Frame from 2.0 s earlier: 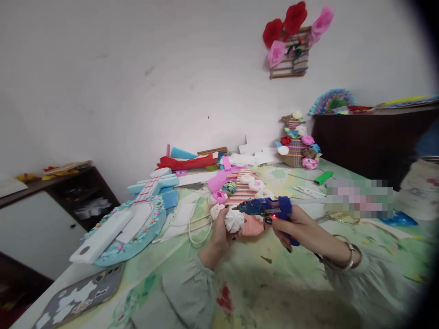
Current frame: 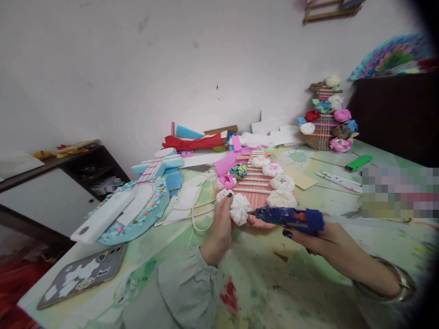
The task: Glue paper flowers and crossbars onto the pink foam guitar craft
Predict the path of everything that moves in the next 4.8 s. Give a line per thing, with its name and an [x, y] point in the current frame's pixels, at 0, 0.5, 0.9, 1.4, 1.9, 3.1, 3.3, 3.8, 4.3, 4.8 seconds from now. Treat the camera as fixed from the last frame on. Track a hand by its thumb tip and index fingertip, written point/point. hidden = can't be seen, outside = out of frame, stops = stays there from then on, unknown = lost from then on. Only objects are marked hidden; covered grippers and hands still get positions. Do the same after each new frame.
blue hot glue gun: [292, 218] [293, 216] [292, 219] [292, 219] [294, 214] [299, 207] [318, 193] [346, 180] [352, 179] [354, 179]
white paper flower: [246, 215] [246, 215] [245, 214] [241, 210] [239, 212] [243, 210] [248, 210] [261, 212] [266, 216] [269, 214]
right hand: [288, 233]/[281, 233] [287, 230]/[287, 235] [285, 233]/[276, 230] [287, 233]/[279, 232] [290, 226]/[289, 231] [294, 221]/[295, 231] [307, 203]/[303, 219] [333, 190]/[322, 203] [340, 189]/[327, 204] [342, 189]/[328, 204]

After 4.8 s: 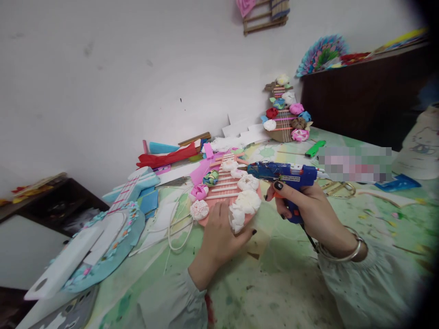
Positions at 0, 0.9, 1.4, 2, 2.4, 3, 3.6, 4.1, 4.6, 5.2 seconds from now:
blue hot glue gun: [285, 173] [253, 200] [253, 202] [254, 199] [262, 193] [266, 191] [268, 189] [279, 178] [294, 175] [291, 175]
white paper flower: [237, 217] [233, 220] [234, 220] [233, 218] [232, 219] [237, 219] [243, 218] [231, 217] [201, 196] [194, 194]
pink foam guitar craft: [226, 189] [226, 189] [226, 189] [226, 189] [226, 189] [226, 189] [226, 189] [226, 187] [217, 179] [213, 176]
left hand: [249, 230]/[234, 202] [241, 234]/[233, 202] [246, 233]/[234, 206] [237, 233]/[228, 203] [241, 232]/[227, 202] [242, 232]/[239, 218] [251, 239]/[245, 225] [227, 224]/[224, 199] [211, 210]/[195, 194] [210, 209]/[184, 190]
right hand: [276, 184]/[272, 198] [244, 221]/[243, 212] [247, 219]/[244, 211] [247, 220]/[250, 214] [249, 212]/[254, 204] [251, 207]/[255, 199] [251, 205]/[257, 197] [259, 192]/[266, 191] [269, 186]/[275, 184] [266, 189]/[271, 186]

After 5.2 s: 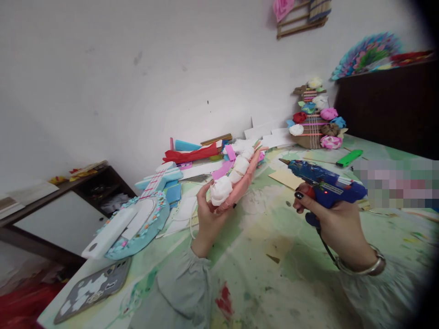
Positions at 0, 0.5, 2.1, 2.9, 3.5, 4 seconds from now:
blue hot glue gun: [326, 182] [325, 182] [329, 248] [295, 267] [304, 267] [296, 264]
white paper flower: [221, 190] [228, 194] [256, 220] stops
pink foam guitar craft: [237, 175] [240, 177] [249, 193] stops
left hand: [234, 206]/[211, 185] [238, 209]/[221, 186] [253, 247]/[238, 249] [252, 236]/[244, 241] [253, 239]/[244, 238] [250, 237]/[248, 237]
right hand: [296, 193]/[301, 191] [296, 193]/[301, 191] [311, 257]/[307, 244] [293, 266]/[291, 266] [294, 273]/[293, 258] [292, 271]/[287, 256]

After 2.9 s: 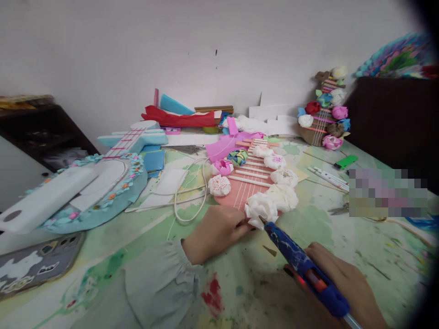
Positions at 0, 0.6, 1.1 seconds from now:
right hand: [304, 267]/[298, 266] [302, 275]/[300, 257] [301, 273]/[295, 255]

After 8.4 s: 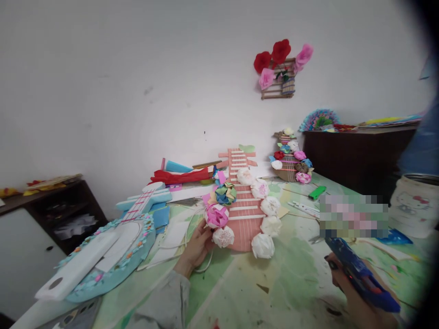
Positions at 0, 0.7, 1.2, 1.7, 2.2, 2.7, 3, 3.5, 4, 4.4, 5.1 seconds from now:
blue hot glue gun: hidden [375, 268] [330, 174] [303, 179] [284, 183] [275, 179] [271, 179] [267, 183] [263, 183] stops
white paper flower: [263, 246] [256, 240] [267, 252] [266, 255] [265, 256] [267, 256] [266, 258] [261, 258] [254, 258] stops
pink foam guitar craft: [243, 208] [234, 201] [250, 211] [247, 217] [240, 219] [246, 213] [245, 216] [242, 215] [238, 214] stops
pink foam crossbar strip: [222, 164] [211, 152] [227, 166] [223, 182] [199, 185] [214, 176] [209, 178] [207, 176] stops
left hand: [215, 228]/[214, 219] [204, 227]/[202, 216] [216, 237]/[217, 224] [210, 250]/[215, 207] [233, 181]/[233, 172] [234, 176]/[226, 165] [224, 176]/[222, 173] [218, 177]/[217, 174] [212, 176]/[212, 173] stops

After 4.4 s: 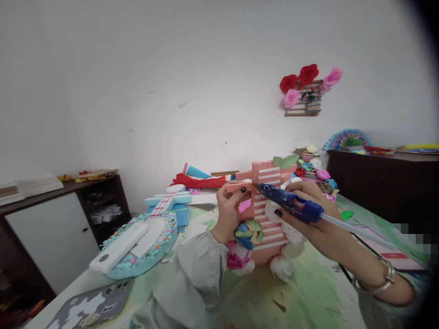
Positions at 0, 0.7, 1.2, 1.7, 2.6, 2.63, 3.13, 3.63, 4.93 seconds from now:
blue hot glue gun: [292, 202] [292, 204] [289, 205] [287, 208] [304, 205] [307, 205] [328, 197] [340, 197] [317, 187]
white paper flower: [282, 268] [282, 267] [283, 268] [285, 267] [288, 268] [288, 268] [289, 267] [292, 266] [295, 268]
pink foam guitar craft: [267, 225] [267, 225] [267, 225] [268, 226] [269, 226] [270, 226] [270, 224] [271, 223] [276, 226]
pink foam crossbar strip: [237, 187] [238, 186] [239, 187] [238, 187] [240, 186] [240, 186] [240, 185] [240, 184] [249, 187]
left hand: [246, 189]/[243, 185] [246, 188]/[244, 184] [245, 188]/[244, 184] [246, 187]/[245, 187] [248, 187]/[246, 186] [248, 187]/[246, 186] [248, 187]/[247, 185] [248, 186]/[247, 184] [259, 190]/[258, 186]
right hand: [282, 210]/[283, 206] [284, 209]/[287, 208] [283, 212]/[288, 213] [283, 213]/[287, 214] [292, 216]/[290, 201] [293, 215]/[291, 197] [306, 208]/[305, 201] [317, 202]/[310, 199] [288, 193]/[296, 184]

